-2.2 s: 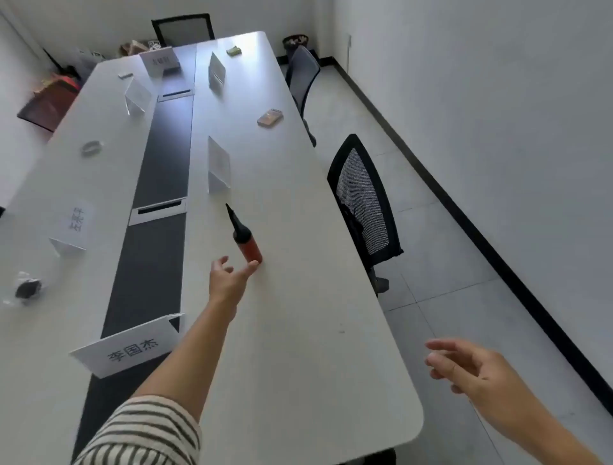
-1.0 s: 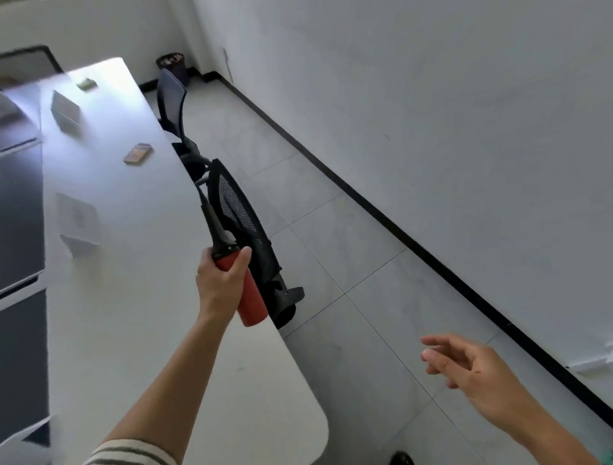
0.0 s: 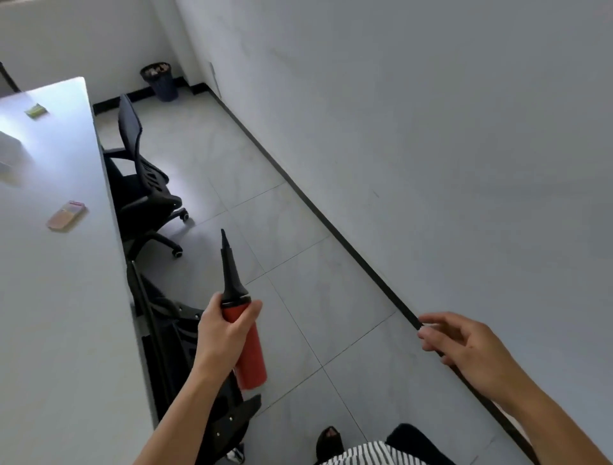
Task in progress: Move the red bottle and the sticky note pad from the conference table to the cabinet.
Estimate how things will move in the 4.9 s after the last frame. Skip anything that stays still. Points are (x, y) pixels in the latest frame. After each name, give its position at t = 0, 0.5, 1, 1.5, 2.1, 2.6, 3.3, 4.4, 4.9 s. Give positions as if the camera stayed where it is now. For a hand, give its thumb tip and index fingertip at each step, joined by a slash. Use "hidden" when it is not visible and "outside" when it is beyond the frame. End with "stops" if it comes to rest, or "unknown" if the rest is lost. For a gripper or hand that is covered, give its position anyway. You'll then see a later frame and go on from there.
red bottle-shaped pump with black nozzle: (239, 316) (225, 196) (153, 171) (67, 156) (17, 191) outside (0, 168) (97, 42) (93, 31)
small pink spiral notebook: (66, 216) (66, 216) (66, 216) (66, 216) (66, 216) (63, 219) (73, 133) (194, 51) (179, 35)
left hand: (262, 302)/(249, 302) (239, 191)/(228, 198) (162, 168)/(154, 176) (74, 159)/(67, 164) (25, 198)/(22, 205) outside (14, 168)/(9, 175) (110, 44)/(105, 50) (101, 34)/(98, 38)
right hand: (422, 331)/(416, 320) (339, 166)/(335, 167) (245, 122)/(242, 127) (167, 101)/(167, 105) (54, 161)/(55, 166) (68, 221)/(47, 221) (54, 122)/(51, 134) (181, 35)/(183, 41) (165, 23)/(168, 26)

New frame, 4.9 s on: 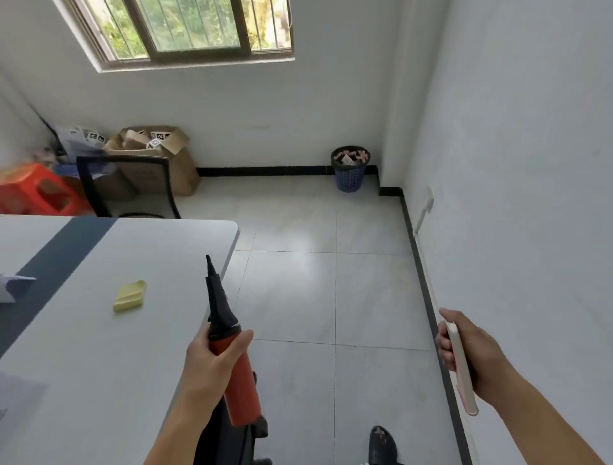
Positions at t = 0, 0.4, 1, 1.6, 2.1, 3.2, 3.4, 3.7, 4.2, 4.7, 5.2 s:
red bottle-shaped pump with black nozzle: (228, 347) (176, 313) (95, 299) (125, 289) (147, 315) (137, 256) (177, 270) (301, 279) (456, 305) outside hidden
small pink spiral notebook: (462, 368) (347, 236) (212, 210) (135, 270) (150, 293) (148, 249) (173, 249) (214, 246) (273, 294) outside hidden
creased yellow sticky note pad: (129, 296) (129, 296) (129, 296) (129, 296) (137, 294) (147, 254) (164, 246) (205, 245) (266, 299) outside hidden
left hand: (252, 335)/(241, 332) (193, 293)/(181, 299) (103, 277)/(99, 294) (131, 269)/(120, 287) (148, 297)/(136, 315) (136, 236)/(128, 254) (168, 255)/(163, 268) (279, 277)/(291, 286) (431, 316)/(450, 317) outside unknown
right hand: (437, 314)/(446, 337) (321, 209)/(329, 220) (176, 197)/(195, 207) (115, 274)/(119, 276) (143, 297)/(117, 297) (109, 268)/(140, 273) (136, 266)/(164, 264) (192, 267)/(217, 262) (270, 337)/(265, 306) outside unknown

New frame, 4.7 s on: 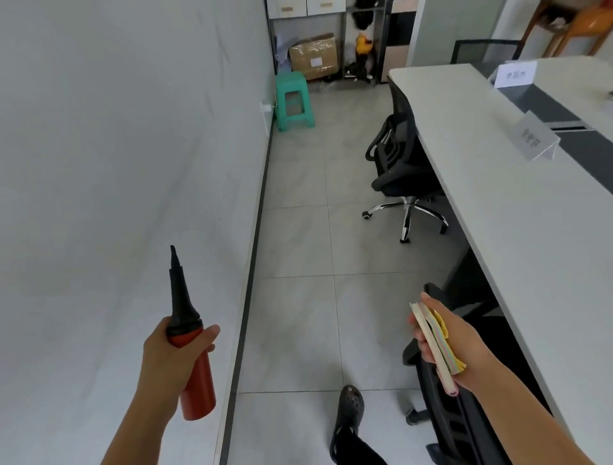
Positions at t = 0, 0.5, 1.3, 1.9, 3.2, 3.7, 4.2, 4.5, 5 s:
red bottle-shaped pump with black nozzle: (187, 340) (200, 159) (257, 31) (265, 7) outside outside outside outside outside
small pink spiral notebook: (433, 349) (351, 138) (334, 25) outside outside outside outside outside outside
creased yellow sticky note pad: (445, 340) (371, 159) (353, 50) (340, 19) outside outside outside outside outside
left hand: (219, 327)/(200, 321) (219, 161)/(206, 160) (268, 36)/(261, 32) (273, 10)/(268, 9) outside outside outside outside outside
right hand: (416, 297)/(407, 330) (355, 133)/(348, 151) (345, 31)/(339, 44) (333, 5)/(329, 14) outside outside outside outside outside

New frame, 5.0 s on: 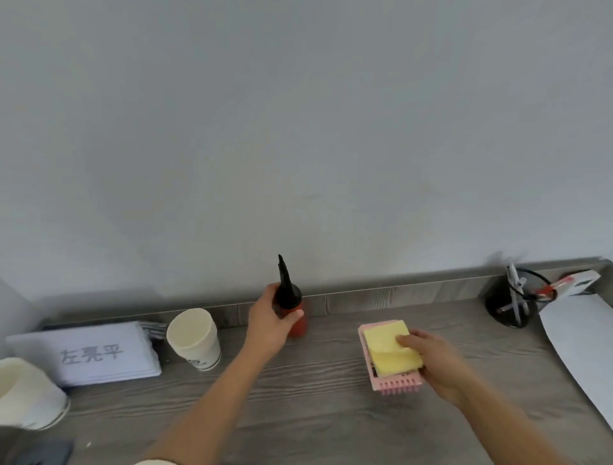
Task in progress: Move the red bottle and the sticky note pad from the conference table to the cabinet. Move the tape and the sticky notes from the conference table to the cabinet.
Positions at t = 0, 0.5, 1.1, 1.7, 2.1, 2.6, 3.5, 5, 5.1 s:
red bottle-shaped pump with black nozzle: (289, 301) (295, 299) (296, 301) (300, 310) hidden hidden hidden hidden hidden
small pink spiral notebook: (391, 364) (344, 342) (341, 347) (392, 387) (449, 431) hidden hidden hidden hidden
creased yellow sticky note pad: (393, 347) (337, 332) (334, 331) (337, 327) (337, 327) hidden hidden hidden hidden
left hand: (303, 313)/(292, 288) (303, 311)/(290, 287) (301, 324)/(278, 297) (369, 374)/(372, 372) outside outside unknown
right hand: (398, 342)/(393, 337) (341, 322)/(351, 307) (343, 359)/(344, 327) outside unknown

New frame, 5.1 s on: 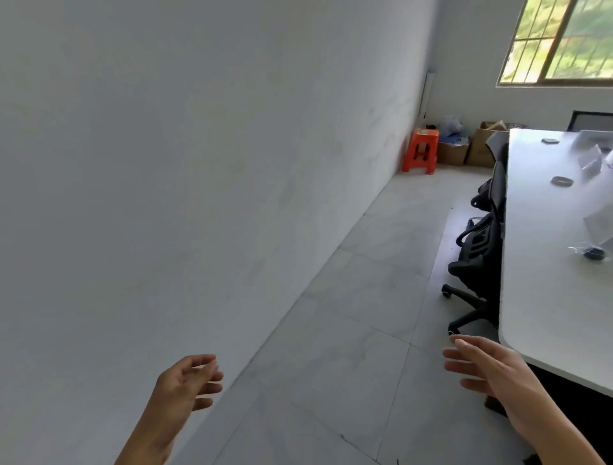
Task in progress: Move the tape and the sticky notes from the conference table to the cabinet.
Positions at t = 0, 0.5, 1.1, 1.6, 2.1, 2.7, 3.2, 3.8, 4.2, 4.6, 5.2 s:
black tape roll in clear wrapper: (594, 253) (594, 253) (594, 253) (594, 253) (589, 250) (565, 187) (468, 140) (402, 133) (404, 127) (422, 122) (469, 119)
left hand: (213, 364)/(219, 362) (330, 220)/(332, 222) (412, 177)/(412, 179) (477, 159)/(478, 161) (501, 173)/(502, 175) (515, 162)/(517, 164) (470, 125)/(473, 139) (407, 124)/(407, 129) (408, 121)/(408, 126) (427, 117)/(426, 121) (478, 114)/(476, 116)
right hand: (457, 341)/(447, 339) (496, 245)/(493, 255) (535, 198)/(530, 199) (565, 197)/(564, 200) (570, 238)/(601, 245) (556, 183)/(569, 181) (463, 139)/(470, 139) (419, 135)/(418, 140) (452, 142)/(451, 142) (481, 133)/(480, 134) (513, 129)/(512, 131)

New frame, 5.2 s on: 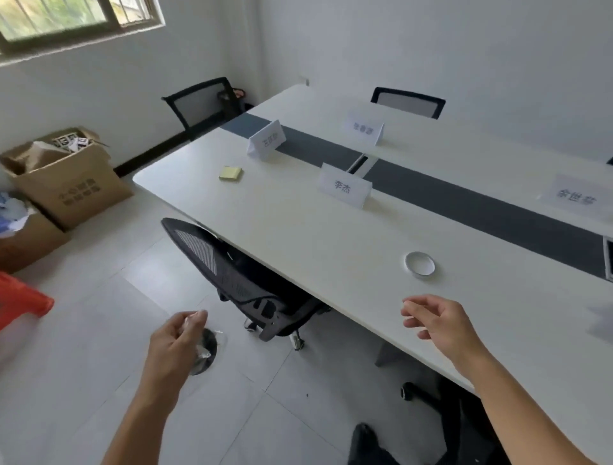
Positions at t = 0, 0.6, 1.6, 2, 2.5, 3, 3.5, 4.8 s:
black tape roll in clear wrapper: (201, 351) (282, 275) (70, 361) outside outside outside (8, 140) (143, 116)
white tape roll: (420, 264) (419, 262) (208, 258) (108, 273) (78, 209) (91, 167) (131, 167) (169, 129)
left hand: (205, 311)/(212, 322) (284, 254)/(287, 265) (67, 326)/(80, 332) outside outside outside (25, 130)/(26, 135) (159, 119)/(150, 124)
right hand: (407, 303)/(402, 305) (404, 269)/(410, 266) (188, 231)/(192, 241) (76, 248)/(82, 260) (57, 184)/(58, 192) (73, 141)/(70, 147) (120, 140)/(120, 145) (220, 158)/(237, 163)

